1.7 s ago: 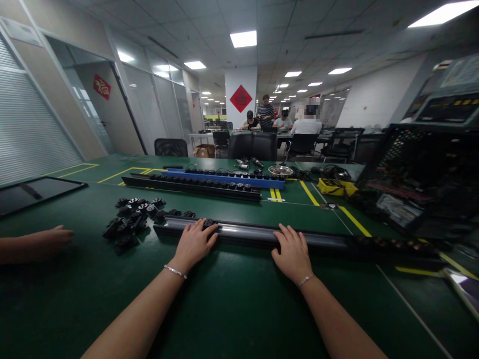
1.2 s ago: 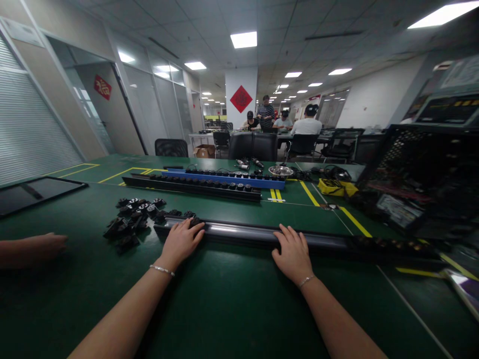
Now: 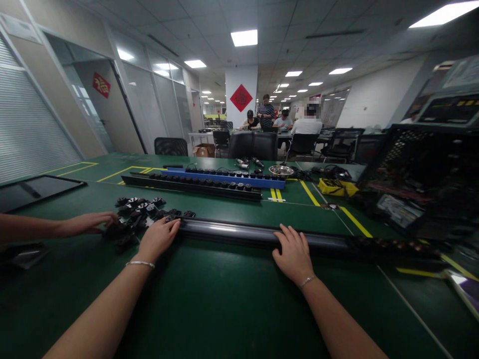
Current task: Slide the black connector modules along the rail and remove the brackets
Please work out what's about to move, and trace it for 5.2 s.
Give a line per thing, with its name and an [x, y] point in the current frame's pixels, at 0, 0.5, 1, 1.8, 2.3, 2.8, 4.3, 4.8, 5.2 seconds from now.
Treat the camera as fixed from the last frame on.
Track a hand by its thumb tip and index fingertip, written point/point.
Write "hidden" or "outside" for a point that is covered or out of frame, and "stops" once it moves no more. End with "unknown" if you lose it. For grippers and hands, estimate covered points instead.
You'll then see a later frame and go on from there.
black connector module with white markings: [170, 218] [160, 217] [146, 219] [146, 221] [140, 223] [140, 223] [140, 223] hidden hidden
black connector module with white markings: hidden hidden hidden hidden hidden hidden [336, 238] [317, 237] [305, 235]
left hand: [179, 223]/[179, 220] [165, 223]/[169, 217] [151, 221]/[153, 218] [151, 220]/[151, 218] [226, 234]/[225, 221] [224, 236]/[224, 224] [224, 237]/[225, 228] stops
right hand: [279, 248]/[275, 234] [279, 248]/[275, 234] [279, 249]/[275, 235] [297, 235]/[298, 225] [344, 241]/[366, 236] [342, 240]/[362, 235] [329, 236]/[336, 230] [315, 235]/[319, 229] [308, 237]/[309, 229]

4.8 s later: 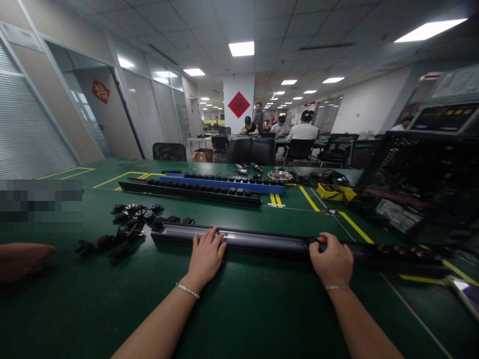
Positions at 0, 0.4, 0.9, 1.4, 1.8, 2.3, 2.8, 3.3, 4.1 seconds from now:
black connector module with white markings: [318, 243] [306, 242] [298, 242] [288, 242] [279, 241] [268, 240] [259, 238] [255, 237] hidden
left hand: [223, 244]/[225, 235] [223, 244]/[224, 235] [223, 244]/[224, 236] [223, 244]/[224, 235] [223, 244]/[224, 236] [223, 244]/[224, 234] [246, 262]/[252, 246] [259, 261]/[263, 238] unknown
right hand: [316, 242]/[320, 235] [309, 243]/[310, 236] [303, 245]/[302, 237] [299, 249]/[293, 238] [291, 251]/[283, 238] [282, 256]/[272, 240] [275, 265]/[261, 239] [275, 266]/[260, 237] [283, 260]/[272, 236]

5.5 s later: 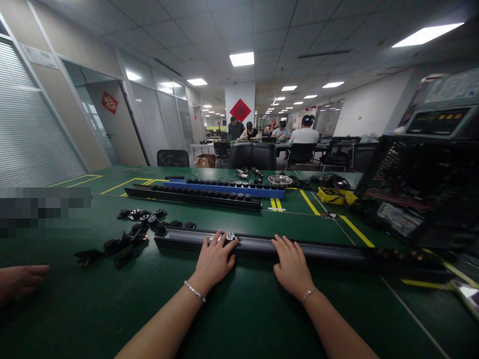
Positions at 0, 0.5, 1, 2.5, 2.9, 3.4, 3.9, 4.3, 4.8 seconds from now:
black connector module with white markings: [231, 237] [222, 237] [205, 234] [174, 228] [165, 227] [157, 226] [152, 228] [148, 231] hidden
left hand: [234, 255]/[238, 240] [224, 253]/[229, 239] [207, 250]/[212, 237] [175, 242]/[180, 230] [166, 242]/[171, 229] [161, 241]/[166, 229] [153, 239]/[155, 228] [150, 242]/[152, 238] [189, 235]/[187, 227]
right hand: [282, 263]/[272, 241] [282, 263]/[271, 242] [282, 263]/[272, 241] [279, 253]/[282, 252] [279, 254]/[282, 253] [279, 254]/[282, 252] [278, 254]/[282, 252] [278, 254]/[282, 252] [279, 249]/[280, 247]

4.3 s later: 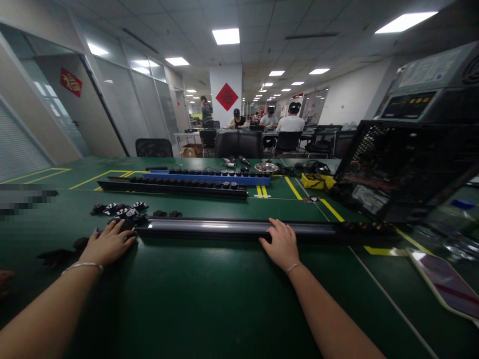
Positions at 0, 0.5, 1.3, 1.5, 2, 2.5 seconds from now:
black connector module: hidden hidden [332, 229] [330, 230] [324, 229] [318, 229]
left hand: [131, 237]/[133, 232] [172, 226]/[171, 219] [221, 240]/[218, 224] unknown
right hand: [262, 238]/[266, 236] [263, 234]/[264, 232] [326, 229]/[327, 226] [325, 229]/[325, 225] [320, 229]/[321, 224] [315, 228]/[315, 221]

